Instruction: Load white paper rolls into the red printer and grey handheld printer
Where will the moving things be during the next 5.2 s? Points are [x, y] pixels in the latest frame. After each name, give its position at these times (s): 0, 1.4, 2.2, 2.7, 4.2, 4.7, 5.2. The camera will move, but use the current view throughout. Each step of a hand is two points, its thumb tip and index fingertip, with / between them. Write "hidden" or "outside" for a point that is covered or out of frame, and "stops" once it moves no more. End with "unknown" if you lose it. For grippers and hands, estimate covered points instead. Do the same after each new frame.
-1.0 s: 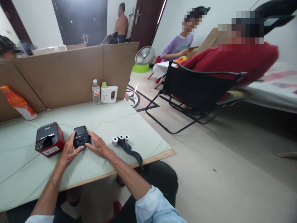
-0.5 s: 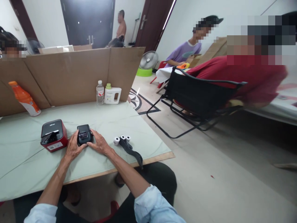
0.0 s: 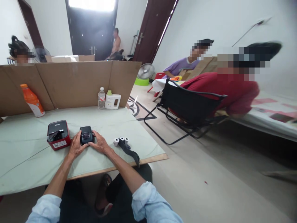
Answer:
grey handheld printer: [86, 135] [104, 126] stops
left hand: [87, 143]/[81, 131] [103, 135]/[100, 124] [85, 151]/[88, 146] [84, 163]/[87, 155] unknown
right hand: [89, 143]/[91, 130] [105, 132]/[109, 121] [90, 144]/[88, 137] [93, 144]/[92, 135] [147, 155]/[148, 147] [156, 148]/[158, 146] [156, 137]/[159, 144]

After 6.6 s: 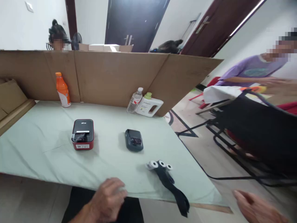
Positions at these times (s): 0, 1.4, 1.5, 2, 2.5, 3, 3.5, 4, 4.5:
red printer with black lid: [83, 134] [108, 136] [108, 136] [109, 137] [108, 136] [110, 136] stops
left hand: [121, 198]/[129, 195] [106, 149]/[102, 132] [104, 147]/[100, 131] [107, 130]/[107, 133] [101, 138]/[103, 128] [103, 144]/[107, 139] [103, 147]/[104, 128] [102, 146]/[104, 131] [100, 144]/[103, 137]
right hand: [226, 181]/[234, 197] [114, 149]/[118, 135] [114, 149]/[120, 133] [114, 141]/[114, 131] [112, 142]/[114, 130] [114, 148]/[107, 143] [114, 149]/[108, 147] [116, 150]/[110, 148] [114, 148]/[111, 140]

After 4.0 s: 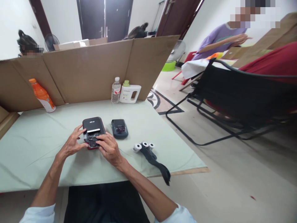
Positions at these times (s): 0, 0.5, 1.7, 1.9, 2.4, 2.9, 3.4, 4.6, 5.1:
white paper roll with black strip: hidden hidden hidden hidden hidden [84, 128] [66, 141] [130, 131] [153, 130]
left hand: [88, 144]/[87, 130] [86, 143]/[87, 135] [84, 144]/[86, 136] [83, 142]/[87, 134] [86, 135]/[89, 127] [88, 130]/[89, 129] [65, 139]/[68, 134] [127, 132]/[134, 129] [151, 132]/[155, 130]
right hand: [100, 144]/[94, 144] [98, 143]/[94, 137] [98, 143]/[92, 141] [97, 143]/[92, 142] [93, 129]/[91, 131] [77, 114]/[78, 119] [70, 155]/[69, 156] [166, 159]/[164, 159] [185, 160]/[183, 159]

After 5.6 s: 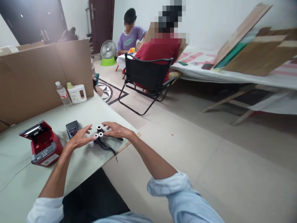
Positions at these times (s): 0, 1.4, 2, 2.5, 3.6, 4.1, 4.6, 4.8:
white paper roll with black strip: [91, 144] [74, 157] [68, 161] [66, 166] [54, 177] [60, 178] [59, 184] [60, 186]
left hand: [95, 137]/[93, 126] [74, 160]/[77, 153] [70, 164]/[72, 156] [69, 167]/[69, 160] [54, 179]/[57, 175] [56, 184]/[61, 178] [55, 194]/[59, 169] [55, 200]/[59, 170]
right hand: [105, 134]/[101, 125] [93, 148]/[88, 139] [80, 166]/[76, 158] [87, 169]/[88, 170] [76, 167]/[76, 167] [60, 170]/[63, 177] [60, 181]/[57, 184] [60, 184]/[62, 189]

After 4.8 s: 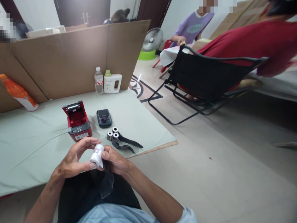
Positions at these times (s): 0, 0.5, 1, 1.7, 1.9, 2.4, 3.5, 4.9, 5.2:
white paper roll with black strip: [97, 155] [97, 157] [95, 161] [95, 158] [95, 157] [92, 165] [92, 162] [78, 121] [78, 123]
left hand: [96, 164]/[98, 142] [91, 166]/[100, 142] [89, 164]/[105, 149] [92, 167]/[91, 137] [92, 169]/[93, 136] [85, 167]/[104, 154] [86, 167]/[96, 146] [75, 122]/[79, 120] [75, 122]/[77, 120]
right hand: [101, 154]/[96, 159] [99, 158]/[97, 161] [95, 161]/[94, 161] [97, 158]/[95, 161] [97, 159]/[95, 162] [91, 166]/[91, 166] [93, 163]/[92, 164] [80, 138]/[79, 135] [79, 139]/[78, 135]

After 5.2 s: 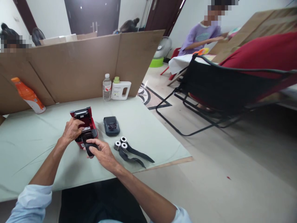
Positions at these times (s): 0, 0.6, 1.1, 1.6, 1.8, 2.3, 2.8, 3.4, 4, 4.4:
red printer with black lid: [86, 131] [85, 132] [84, 131] [84, 131] [83, 131] [84, 130] [83, 132] [83, 132] [63, 136] [46, 138]
left hand: [82, 127]/[84, 126] [75, 123]/[74, 116] [78, 143]/[78, 129] [80, 144]/[79, 131] [79, 143]/[79, 131] [80, 143]/[80, 132] [80, 144]/[78, 132] [81, 143]/[79, 131] [65, 145]/[59, 130] [46, 147]/[40, 134]
right hand: [87, 147]/[86, 142] [85, 151]/[84, 145] [86, 155]/[84, 148] [95, 144]/[95, 133] [89, 146]/[91, 127] [90, 149]/[91, 128] [90, 148]/[90, 128] [90, 147]/[89, 128] [69, 153]/[72, 130] unknown

